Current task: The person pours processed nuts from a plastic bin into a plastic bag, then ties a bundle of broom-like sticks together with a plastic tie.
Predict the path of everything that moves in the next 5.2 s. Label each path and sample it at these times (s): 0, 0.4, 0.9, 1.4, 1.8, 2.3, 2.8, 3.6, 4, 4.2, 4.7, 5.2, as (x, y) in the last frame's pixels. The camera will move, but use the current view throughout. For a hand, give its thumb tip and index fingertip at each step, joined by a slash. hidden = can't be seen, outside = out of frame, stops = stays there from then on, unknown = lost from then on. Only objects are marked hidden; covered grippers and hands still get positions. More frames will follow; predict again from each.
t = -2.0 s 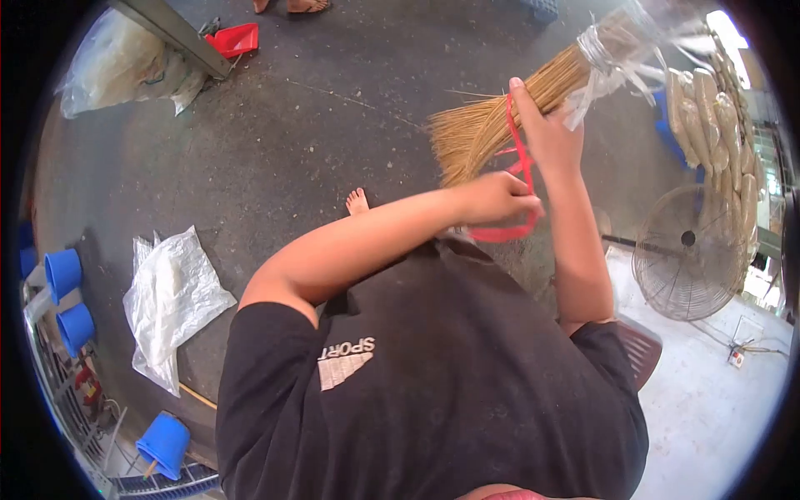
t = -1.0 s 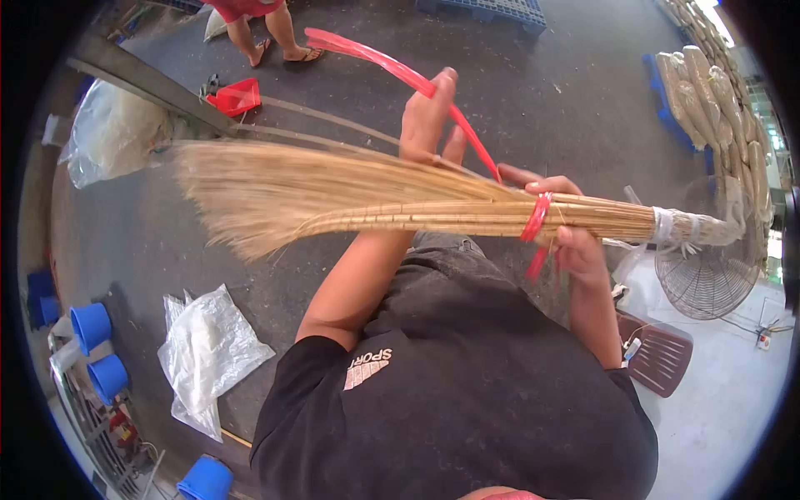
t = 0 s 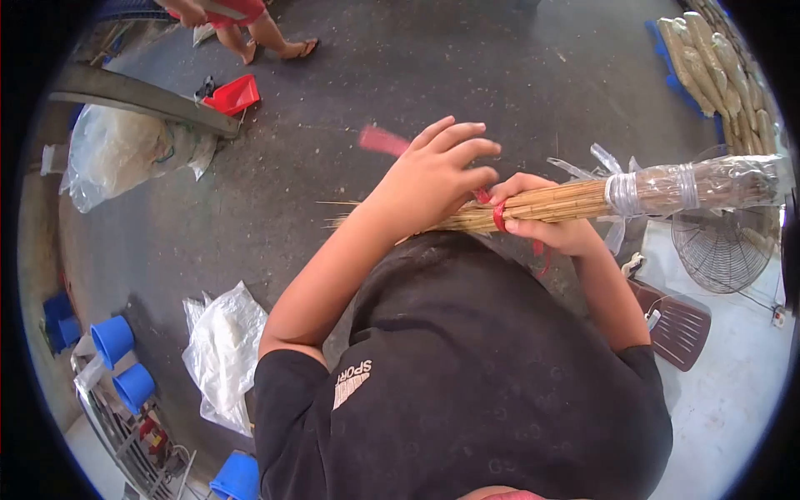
straw stick broom with plastic-wrapped handle: (538, 206) (547, 199) (505, 161) (472, 155) (487, 168) (516, 236) (522, 270) (552, 149) (501, 125) (490, 122) (461, 136) (442, 136)
red plastic tie strip: (498, 212) (506, 202) (482, 180) (460, 193) (463, 193) (478, 226) (535, 187) (522, 143) (510, 147) (499, 148) (474, 160) (452, 140)
left hand: (470, 186)/(486, 169) (487, 198)/(484, 204) (483, 212)/(467, 221) (485, 256)/(461, 260) (495, 234)/(483, 243) (469, 222)/(459, 227) (523, 202)/(523, 208) (515, 156)/(510, 167) (516, 177)/(504, 175) (504, 179)/(492, 179) (488, 186)/(474, 187) (489, 189)/(475, 187)
right hand: (506, 226)/(499, 207) (515, 197)/(513, 191) (489, 151)/(491, 157) (450, 148)/(452, 153) (452, 184)/(461, 176) (499, 226)/(497, 223) (499, 245)/(507, 237) (533, 136)/(533, 142) (517, 102)/(502, 118) (494, 105)/(484, 118) (471, 110)/(462, 125) (466, 87)/(456, 104)

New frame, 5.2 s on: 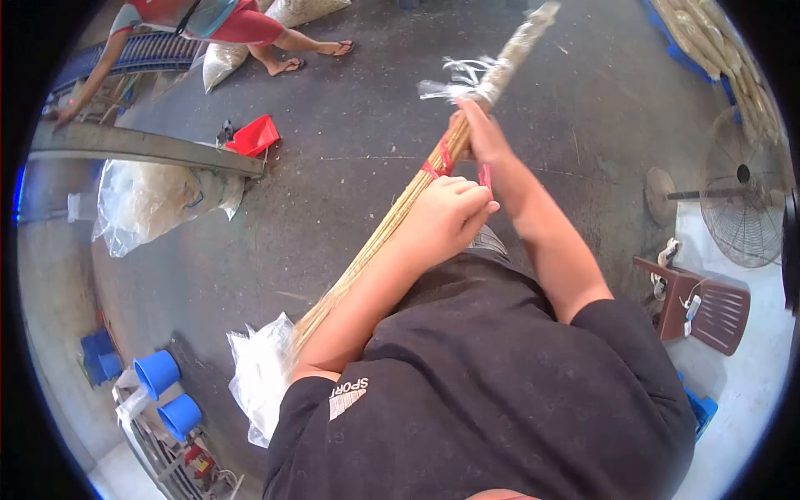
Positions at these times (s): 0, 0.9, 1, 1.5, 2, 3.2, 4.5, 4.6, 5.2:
straw stick broom with plastic-wrapped handle: (444, 156) (484, 180) (482, 154) (478, 128) (463, 130) (507, 193) (545, 225) (546, 219) (537, 222)
red plastic tie strip: (445, 162) (469, 190) (468, 166) (490, 122) (466, 131) (482, 192) (551, 224) (549, 220) (537, 222)
left hand: (488, 204)/(474, 204) (491, 229)/(486, 223) (499, 211)/(491, 208) (512, 170)/(496, 173) (514, 206)/(495, 204) (458, 199)/(460, 195) (503, 210)/(508, 216) (506, 202)/(508, 212) (493, 186)/(490, 218)
right hand: (457, 105)/(452, 123) (488, 156)/(493, 166) (487, 128)/(488, 137) (502, 75)/(500, 80) (495, 69)/(488, 77) (518, 171)/(528, 180) (628, 184)/(619, 181) (622, 174)/(615, 179) (603, 158)/(601, 174)

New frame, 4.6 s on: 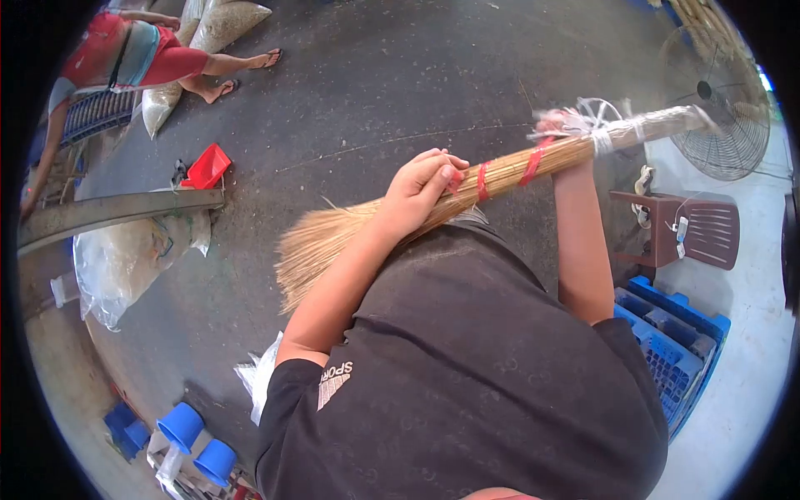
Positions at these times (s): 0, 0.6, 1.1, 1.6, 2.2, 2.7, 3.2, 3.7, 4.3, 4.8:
straw stick broom with plastic-wrapped handle: (502, 175) (491, 180) (492, 226) (503, 204) (523, 160) (495, 151) (506, 188) (490, 163) (427, 133) (360, 137)
red plastic tie strip: (506, 175) (491, 180) (447, 203) (437, 175) (384, 117) (278, 180) (336, 243) (359, 234) (392, 222) (395, 161)
left hand: (452, 168)/(459, 178) (429, 156)/(435, 190) (438, 161)/(441, 204) (390, 129)/(404, 169) (199, 125)/(216, 136) (375, 131)/(398, 92) (508, 160)/(511, 161) (496, 189)/(496, 155) (439, 152)/(431, 113) (365, 129)/(345, 91)
right hand: (574, 111)/(568, 118) (550, 100)/(551, 116) (484, 174)/(483, 190) (460, 206)/(472, 179) (659, 155)/(646, 161) (569, 95)/(561, 110) (608, 175)/(548, 148) (559, 189)/(528, 133) (459, 148)/(460, 132) (417, 168)/(414, 164)

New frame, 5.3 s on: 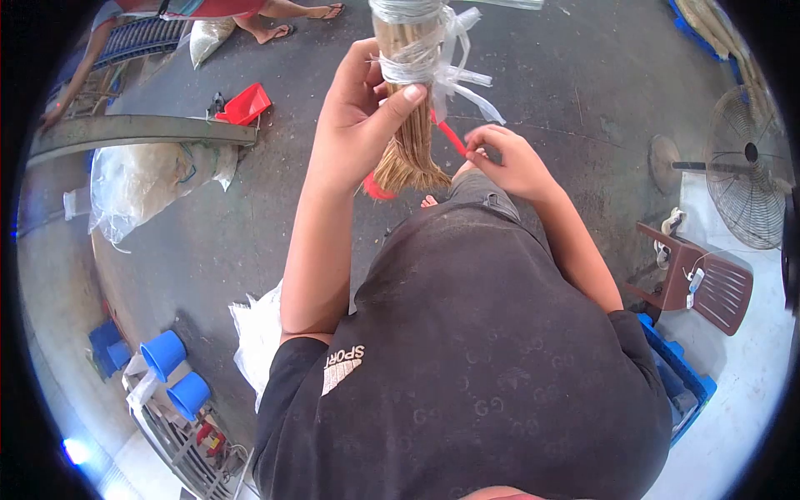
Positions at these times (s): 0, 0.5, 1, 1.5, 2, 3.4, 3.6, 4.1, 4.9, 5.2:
straw stick broom with plastic-wrapped handle: (408, 85) (453, 102) (479, 97) (504, 88) (514, 82) (431, 193) (431, 221) (472, 263) (453, 263) (473, 275)
red plastic tie strip: (448, 132) (414, 117) (426, 114) (432, 106) (439, 104) (350, 138) (348, 166) (406, 194) (485, 168) (511, 166)
left hand: (422, 88)/(404, 43) (444, 113)/(430, 69) (399, 126)/(397, 126) (398, 120)/(395, 122) (408, 115)/(403, 114) (332, 91)/(301, 57) (311, 111)/(303, 63) (400, 219)/(458, 213) (473, 153)/(517, 140) (407, 161)/(425, 118)
right hand: (472, 152)/(472, 136) (431, 137)/(424, 111) (454, 127)/(457, 111) (475, 106)/(482, 101) (482, 100)/(487, 101) (528, 250)/(503, 154) (513, 253)/(508, 168) (500, 213)/(495, 209) (511, 151)/(466, 165) (509, 183)/(505, 209)

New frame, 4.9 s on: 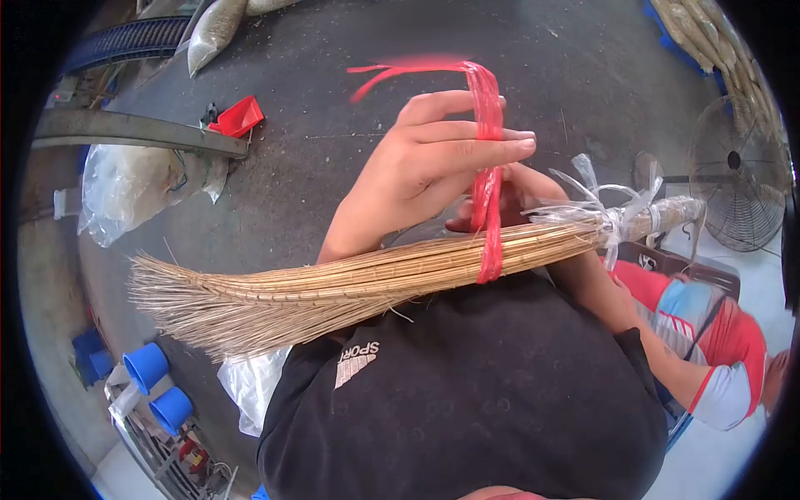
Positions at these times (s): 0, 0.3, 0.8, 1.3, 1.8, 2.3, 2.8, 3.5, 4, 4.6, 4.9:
straw stick broom with plastic-wrapped handle: (456, 265) (479, 273) (502, 284) (510, 226) (510, 49) outside outside outside outside outside outside
red plastic tie strip: (488, 175) (513, 172) (505, 176) (480, 213) (502, 93) (368, 12) outside outside outside outside outside
left hand: (478, 161)/(519, 149) (412, 170)/(429, 131) (365, 242)/(339, 168) (456, 243)/(453, 237) (520, 145)/(513, 166) (360, 22)/(369, 39) outside/(297, 9) (376, 16)/(381, 32) (429, 14)/(428, 27) outside outside
right hand: (511, 160)/(469, 173) (511, 187)/(508, 211) (524, 204)/(513, 216) (565, 196)/(577, 161) (550, 16)/(540, 22) outside outside outside outside outside outside

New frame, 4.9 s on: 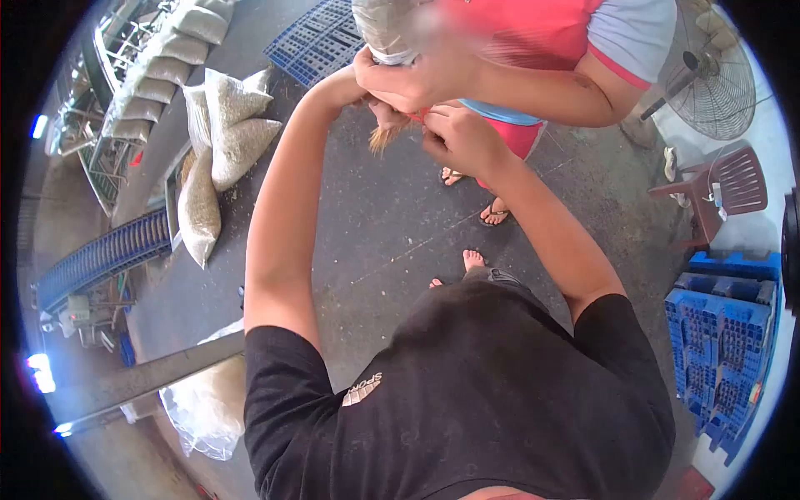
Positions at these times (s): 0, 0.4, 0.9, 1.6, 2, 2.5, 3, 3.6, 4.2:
straw stick broom with plastic-wrapped handle: (390, 69) (393, 52) (419, 60) (430, 63) (443, 68) (420, 69) (391, 95) (377, 94) (353, 64)
red plastic tie strip: (419, 116) (399, 105) (404, 118) (428, 120) (431, 122) (413, 120) (382, 138) (357, 125) (350, 106)
left hand: (388, 77)/(390, 88) (392, 42)/(401, 47) (397, 139)/(395, 129) (424, 125)/(425, 121) (427, 123)/(433, 119) (407, 124)/(413, 129) (375, 169)/(383, 188) (341, 157)/(353, 169) (305, 128)/(266, 123)
right hand: (429, 133)/(436, 131) (424, 115)/(428, 110) (428, 106)/(422, 125) (442, 117)/(447, 137) (443, 130)/(434, 132) (441, 131)/(445, 146) (398, 89)/(402, 95) (427, 71)/(422, 85) (442, 124)/(443, 111)

